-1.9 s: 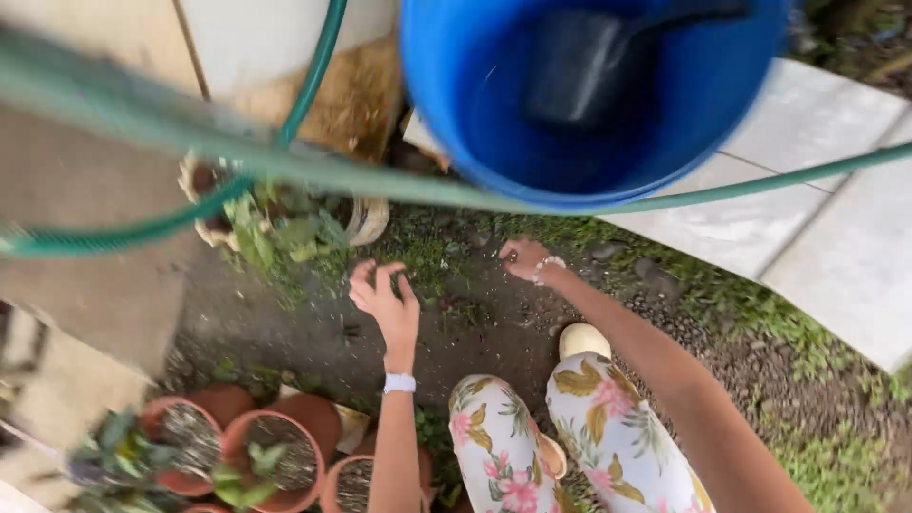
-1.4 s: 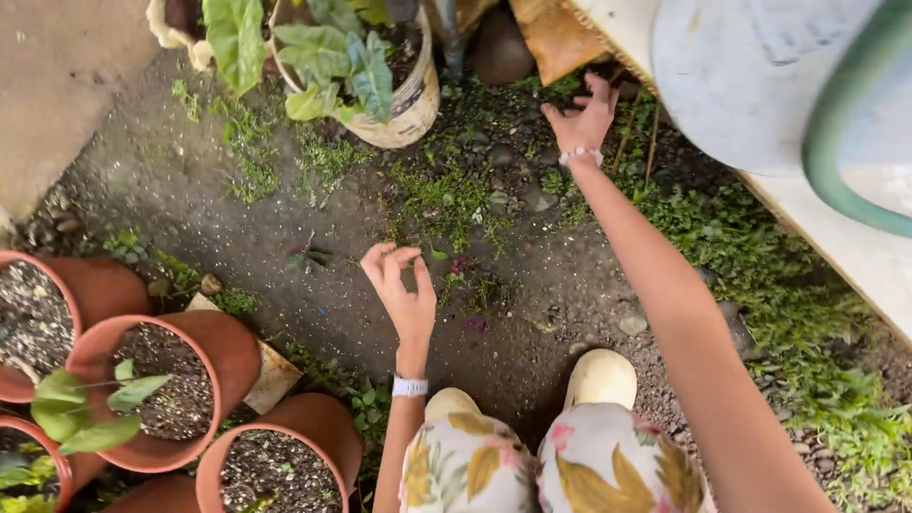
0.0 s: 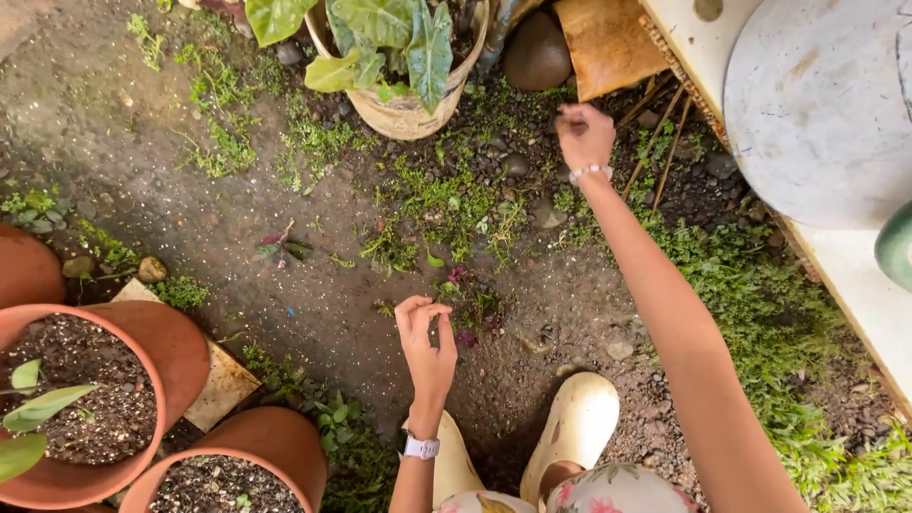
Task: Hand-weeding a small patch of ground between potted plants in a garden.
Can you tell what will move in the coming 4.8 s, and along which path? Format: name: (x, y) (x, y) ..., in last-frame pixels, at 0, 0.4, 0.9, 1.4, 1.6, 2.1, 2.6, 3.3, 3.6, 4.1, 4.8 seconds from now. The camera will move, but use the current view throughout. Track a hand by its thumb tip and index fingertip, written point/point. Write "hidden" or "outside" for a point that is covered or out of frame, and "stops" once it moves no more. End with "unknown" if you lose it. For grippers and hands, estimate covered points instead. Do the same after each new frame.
right hand: (556, 120)/(559, 110) (534, 128)/(552, 103) (541, 108)/(567, 91) (558, 110)/(554, 104) (553, 110)/(552, 108) (503, 116)/(496, 105) (503, 97)/(500, 92) (487, 103)/(486, 95) (482, 102)/(499, 103) (455, 159)/(450, 140) (497, 115)/(495, 111)

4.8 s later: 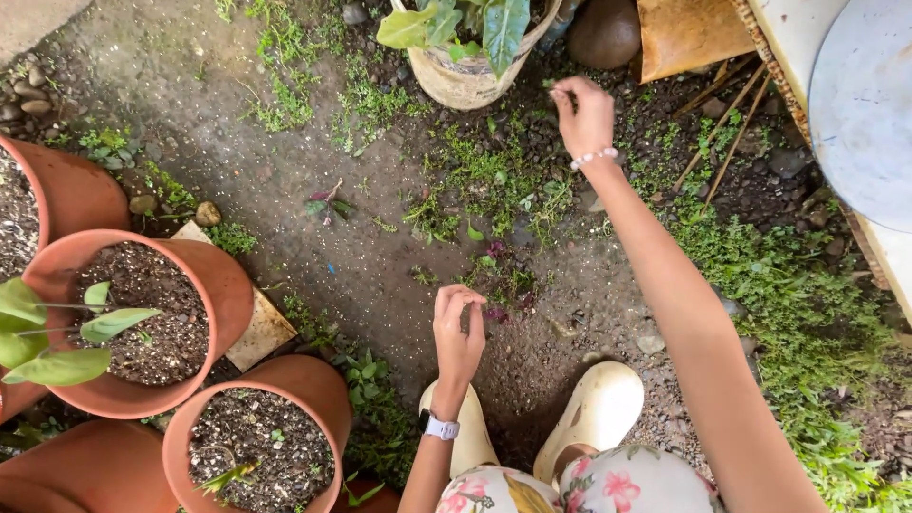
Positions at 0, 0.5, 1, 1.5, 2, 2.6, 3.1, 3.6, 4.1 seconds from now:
small green weed tuft: hidden hidden hidden hidden hidden (491, 173) (547, 173) hidden hidden
left hand: (477, 302)/(483, 300) (483, 307)/(491, 304) (473, 309)/(480, 308) (474, 309)/(483, 310) (465, 304)/(472, 306) (468, 309)/(476, 311) (461, 314)/(469, 314) (472, 316)/(479, 317) (474, 310)/(482, 312)
right hand: (556, 94)/(554, 89) (512, 139)/(510, 112) (530, 99)/(534, 101) (500, 174)/(496, 157) (535, 173)/(533, 176) (493, 167)/(491, 172) (556, 155)/(553, 154) (536, 195)/(524, 171) (510, 226)/(495, 186)

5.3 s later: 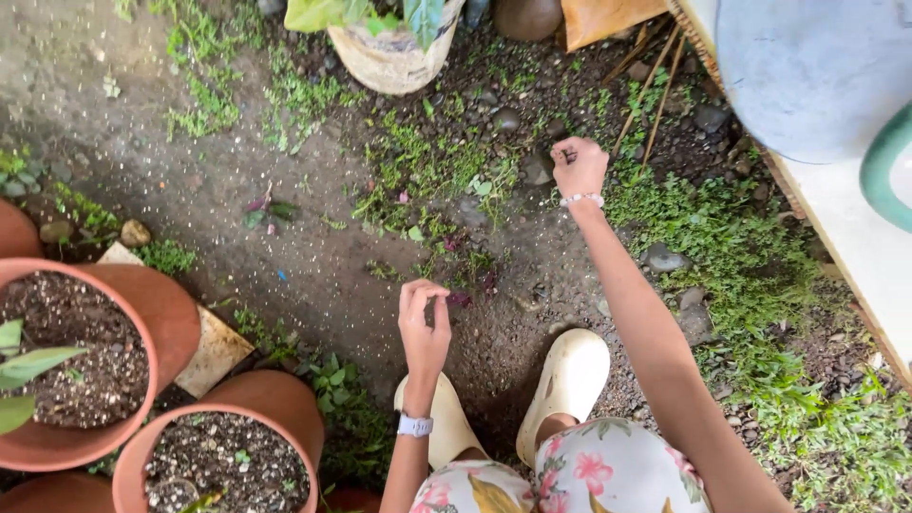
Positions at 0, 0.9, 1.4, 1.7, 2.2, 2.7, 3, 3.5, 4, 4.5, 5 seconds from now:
small green weed tuft: hidden (557, 122) (558, 118) (459, 177) hidden hidden hidden hidden hidden hidden hidden
right hand: (554, 152)/(555, 149) (575, 111)/(565, 113) (542, 114)/(543, 115) (477, 177)/(466, 148) (531, 74)/(520, 76) (520, 121)/(521, 100) (573, 68)/(572, 69) (563, 62)/(576, 64) (585, 110)/(596, 66) (658, 95)/(650, 94) (621, 97)/(638, 73)

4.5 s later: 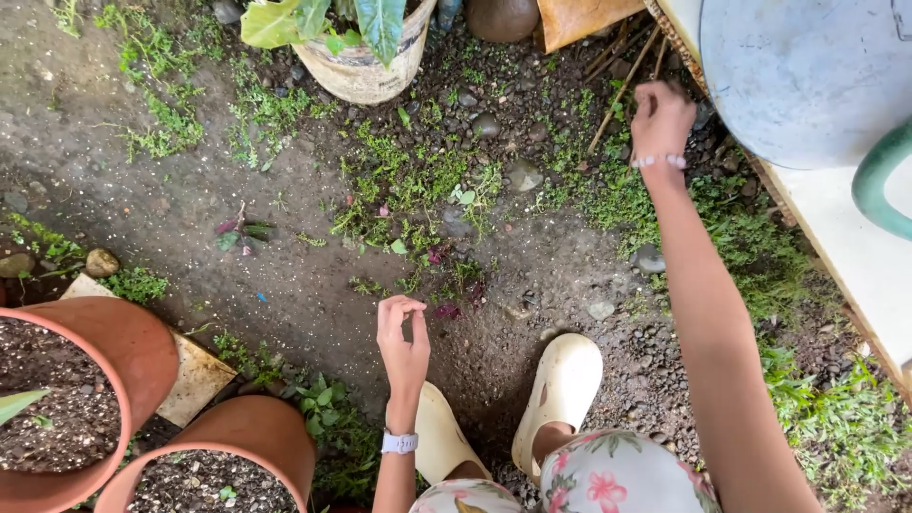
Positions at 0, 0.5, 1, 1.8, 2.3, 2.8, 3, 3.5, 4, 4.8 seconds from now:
left hand: (417, 311)/(424, 308) (415, 311)/(424, 307) (411, 310)/(418, 306) (421, 312)/(429, 313) (422, 313)/(430, 314) (469, 284)/(476, 280) (530, 228)/(534, 220) (543, 164)/(552, 159) (550, 151)/(555, 130) (394, 188)/(352, 152)
right hand: (644, 93)/(636, 92) (605, 95)/(622, 70) (631, 104)/(616, 106) (614, 180)/(610, 177) (551, 197)/(553, 178) (596, 147)/(604, 126) (619, 143)/(610, 139) (611, 187)/(618, 159) (606, 177)/(602, 178) (541, 252)/(530, 231)

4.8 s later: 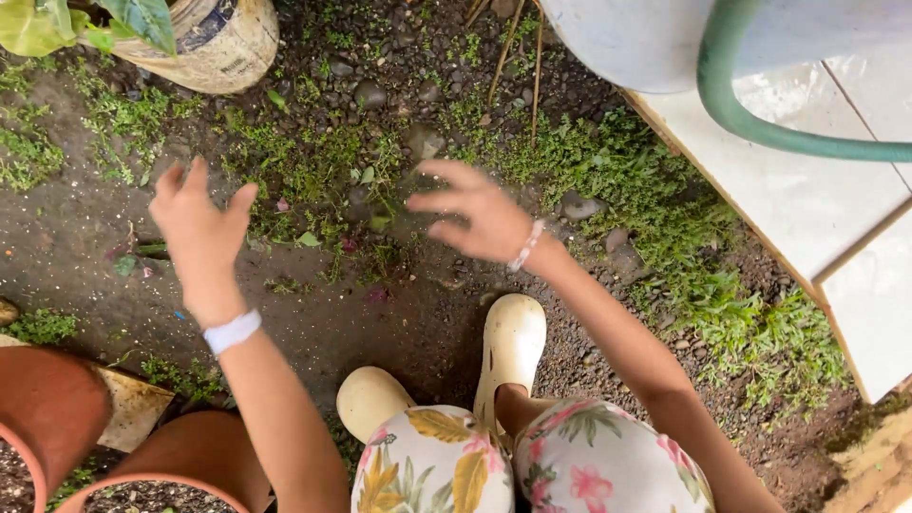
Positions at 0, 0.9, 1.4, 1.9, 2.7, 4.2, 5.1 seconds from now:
left hand: (259, 187)/(202, 156) (343, 291)/(335, 265) (350, 317)/(341, 290) (364, 314)/(358, 288) (505, 213)/(516, 189) (479, 134)/(488, 126) (343, 278)/(330, 263)
right hand: (428, 229)/(409, 209) (573, 189)/(565, 186) (548, 152)/(568, 115) (541, 194)/(556, 137) (565, 199)/(565, 186) (578, 149)/(585, 138) (542, 162)/(536, 155)

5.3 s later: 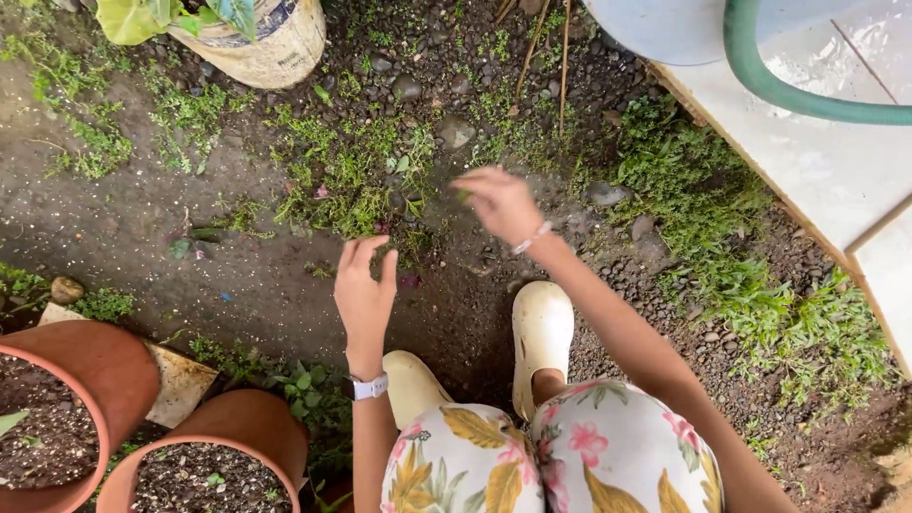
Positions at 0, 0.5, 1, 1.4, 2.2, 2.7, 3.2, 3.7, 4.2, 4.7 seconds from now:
leafy green weed sprig: hidden hidden hidden hidden (653, 140) (650, 170) (651, 166) (682, 187) hidden hidden
left hand: (392, 253)/(388, 240) (391, 266)/(388, 253) (378, 265)/(374, 253) (398, 269)/(395, 256) (407, 284)/(405, 270) (404, 282)/(403, 266) (406, 280)/(407, 266) (407, 283)/(407, 268) (431, 297)/(433, 281) (425, 295)/(427, 278)
right hand: (467, 196)/(452, 186) (490, 142)/(497, 126) (520, 139)/(517, 140) (491, 141)/(493, 140) (646, 148)/(675, 117) (664, 173)/(654, 166) (641, 168)/(637, 161) (666, 179)/(666, 171) (633, 181)/(656, 153) (659, 186)/(651, 178)

